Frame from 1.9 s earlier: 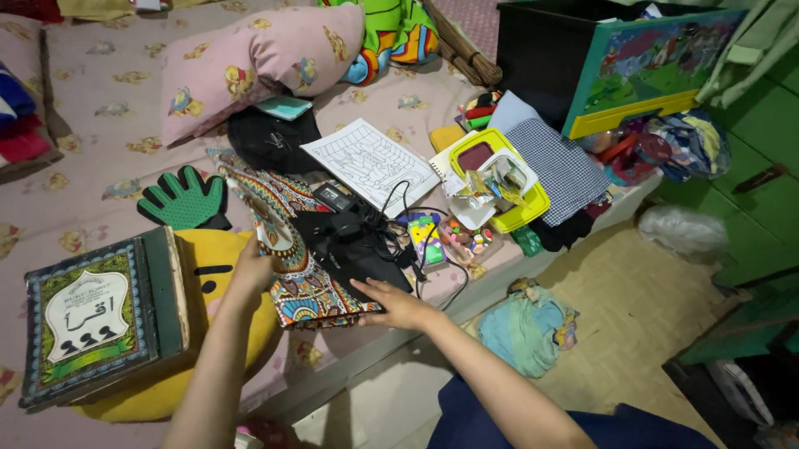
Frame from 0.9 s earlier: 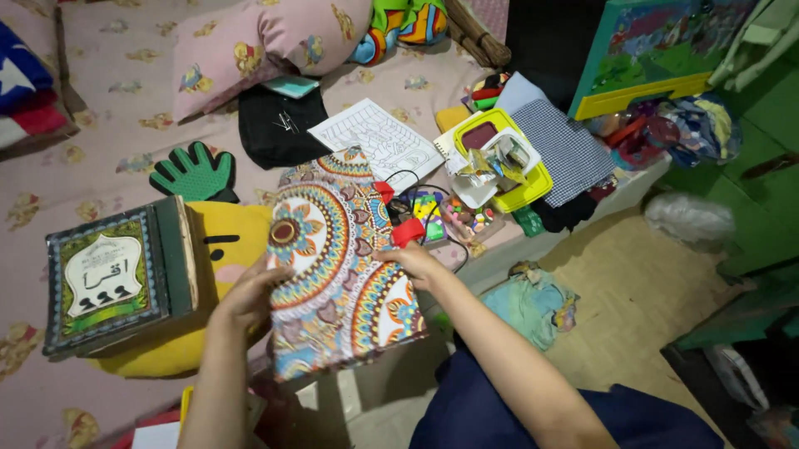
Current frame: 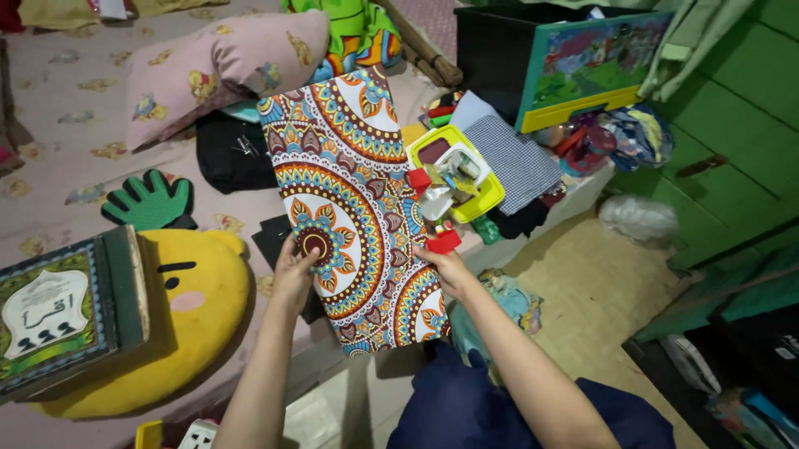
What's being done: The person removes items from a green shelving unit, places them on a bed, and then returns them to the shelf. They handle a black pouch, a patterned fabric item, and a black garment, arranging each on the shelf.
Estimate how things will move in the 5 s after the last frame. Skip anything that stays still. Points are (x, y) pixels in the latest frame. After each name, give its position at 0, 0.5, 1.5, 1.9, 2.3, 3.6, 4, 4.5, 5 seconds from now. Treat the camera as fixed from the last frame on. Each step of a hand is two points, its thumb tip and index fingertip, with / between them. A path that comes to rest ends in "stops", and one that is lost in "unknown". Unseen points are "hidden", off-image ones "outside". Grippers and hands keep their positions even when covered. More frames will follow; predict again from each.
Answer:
colorful mandala-patterned bag with red handles: (355, 215) (410, 199) (624, 226) (697, 237) (765, 288) outside outside outside outside
left hand: (316, 250)/(301, 227) (371, 235)/(358, 209) (560, 241)/(558, 212) (617, 247)/(622, 217) (672, 277)/(685, 246) outside outside outside outside
right hand: (416, 250)/(418, 237) (466, 243)/(470, 231) (662, 299)/(670, 298) (786, 341)/outside (781, 362)/(798, 350) outside outside outside outside

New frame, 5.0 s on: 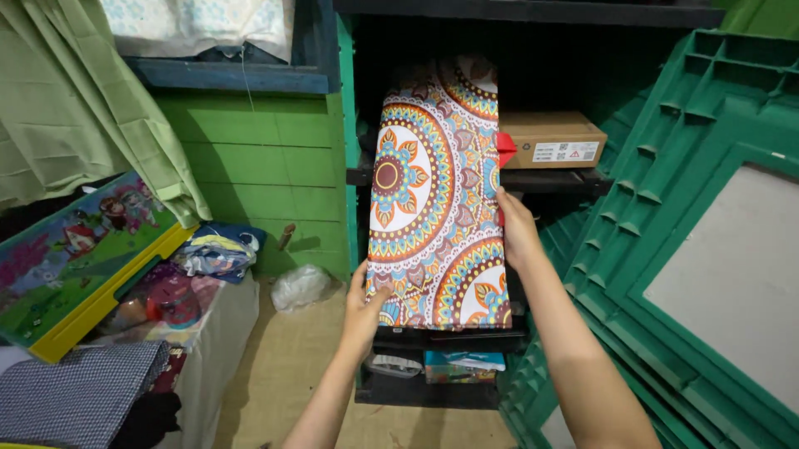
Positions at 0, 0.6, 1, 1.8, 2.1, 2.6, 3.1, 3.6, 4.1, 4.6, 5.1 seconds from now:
colorful mandala-patterned bag with red handles: (439, 200) (437, 170) (446, 194) (438, 220) (441, 213) (439, 242) (454, 269) (462, 281) (438, 291) (426, 297) (441, 273)
left hand: (388, 286)/(367, 259) (395, 232)/(371, 213) (391, 258)/(370, 229) (378, 244)/(386, 233) (376, 248)/(385, 236) (377, 259)/(384, 271) (426, 308)/(409, 281) (422, 297)/(411, 277) (402, 265)/(355, 233) (391, 261)/(342, 238) (413, 320)/(395, 294)
right hand: (497, 189)/(489, 192) (503, 235)/(510, 194) (523, 209)/(526, 185) (494, 249)/(496, 239) (488, 248)/(501, 240) (507, 252)/(529, 226) (538, 255)/(532, 251) (555, 250)/(547, 249) (497, 267)/(552, 219) (471, 291)/(474, 275) (477, 279)/(489, 267)

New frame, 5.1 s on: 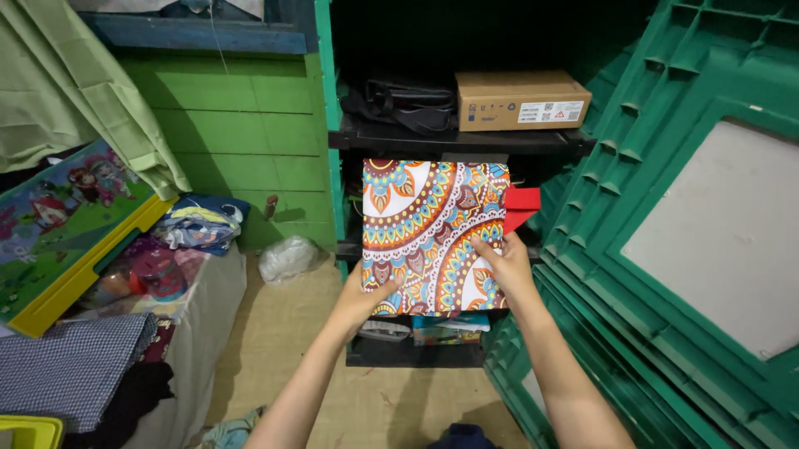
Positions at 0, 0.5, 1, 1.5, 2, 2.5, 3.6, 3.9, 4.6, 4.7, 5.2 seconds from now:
colorful mandala-patterned bag with red handles: (434, 237) (422, 210) (437, 149) (422, 76) (421, 64) (427, 59) (445, 115) (462, 151) (531, 123) (526, 121) (530, 110)
brown cardboard box: (522, 102) (522, 102) (522, 102) (522, 102) (522, 102) (522, 102) (537, 70) (533, 60) (535, 50) (537, 51) (540, 42)
left hand: (408, 283)/(389, 260) (394, 258)/(372, 237) (387, 190)/(361, 165) (369, 105)/(356, 75) (399, 117)/(406, 58) (395, 82)/(401, 65) (355, 129)/(389, 108) (380, 143)/(415, 134) (507, 129)/(530, 122) (502, 128)/(523, 122) (519, 112)/(530, 104)
right hand: (471, 242)/(482, 230) (474, 257)/(484, 222) (493, 195)/(509, 166) (479, 107)/(485, 88) (473, 81)/(475, 71) (466, 88)/(497, 46) (534, 100)/(539, 50) (538, 93)/(540, 39) (543, 79)/(542, 28) (543, 82)/(542, 30) (538, 76)/(542, 18)

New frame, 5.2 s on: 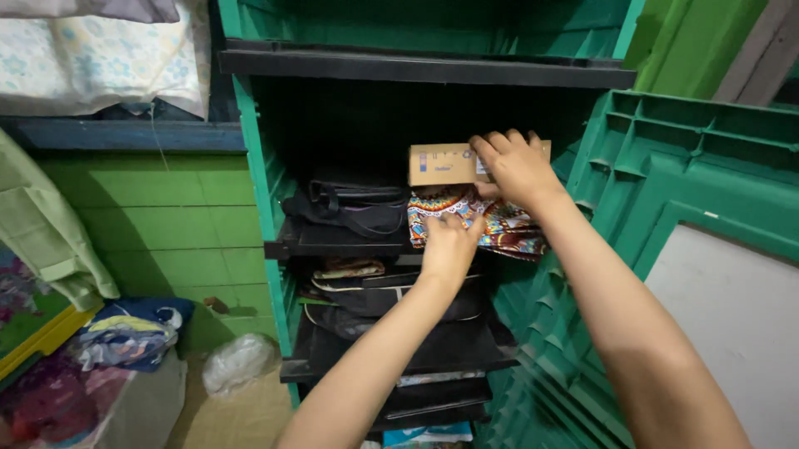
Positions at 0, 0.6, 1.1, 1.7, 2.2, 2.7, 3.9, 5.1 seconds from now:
colorful mandala-patterned bag with red handles: (474, 222) (473, 213) (444, 226) (467, 226) (460, 221) (461, 219) (458, 209) (458, 209)
brown cardboard box: (474, 163) (469, 168) (467, 189) stops
left hand: (464, 224)/(474, 216) (452, 212)/(454, 208) (424, 246)/(423, 173) (430, 242)/(417, 192) (446, 265)/(415, 222) (450, 264)/(416, 222) (443, 274)/(421, 231) (183, 421)/(136, 370)
right hand: (480, 189)/(476, 139) (475, 193)/(468, 148) (466, 217)/(465, 177) (487, 250)/(498, 220) (461, 251)/(493, 212) (462, 235)/(490, 215) (461, 236)/(485, 209) (339, 358)/(345, 324)

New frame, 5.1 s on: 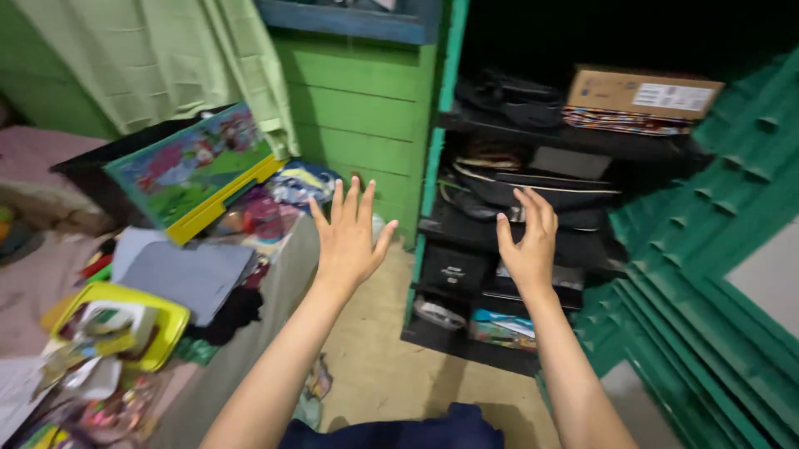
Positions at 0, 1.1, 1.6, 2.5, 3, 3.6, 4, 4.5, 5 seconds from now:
left hand: (395, 225)/(371, 185) (70, 339)/(45, 304) outside outside outside outside outside outside outside
right hand: (500, 217)/(513, 191) (251, 278)/(246, 253) (130, 356)/(118, 329) outside outside outside outside outside outside

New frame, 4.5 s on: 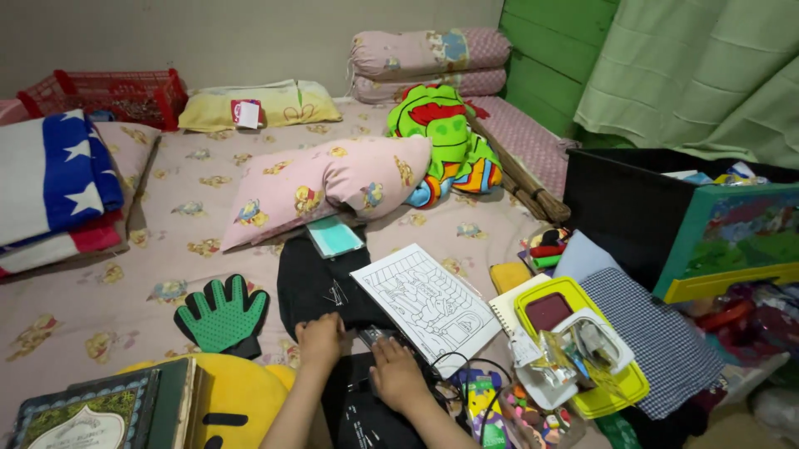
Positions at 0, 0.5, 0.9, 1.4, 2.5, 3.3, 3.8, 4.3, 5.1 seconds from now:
black pouch with snap pocket: (327, 284) (363, 353) (382, 386) (416, 399) (433, 403) (516, 379) (565, 414) outside outside
teal face mask packet: (333, 236) (329, 299) (336, 328) (330, 341) stops
small bunch of metal clips: (336, 294) (353, 341) (376, 403) (407, 412) hidden (365, 431) outside stops
left hand: (334, 332)/(337, 331) (369, 387)/(376, 384) (374, 413)/(373, 410) (415, 421)/(410, 403) (371, 444)/(370, 430) (369, 436)/(351, 409) (492, 414)/(469, 375) (569, 417)/(546, 401) outside
right hand: (373, 369)/(377, 344) (401, 345)/(399, 350) (416, 374)/(425, 365) (463, 396)/(466, 391) (502, 389)/(498, 383) (608, 386)/(600, 366) (672, 402)/(675, 387) outside outside

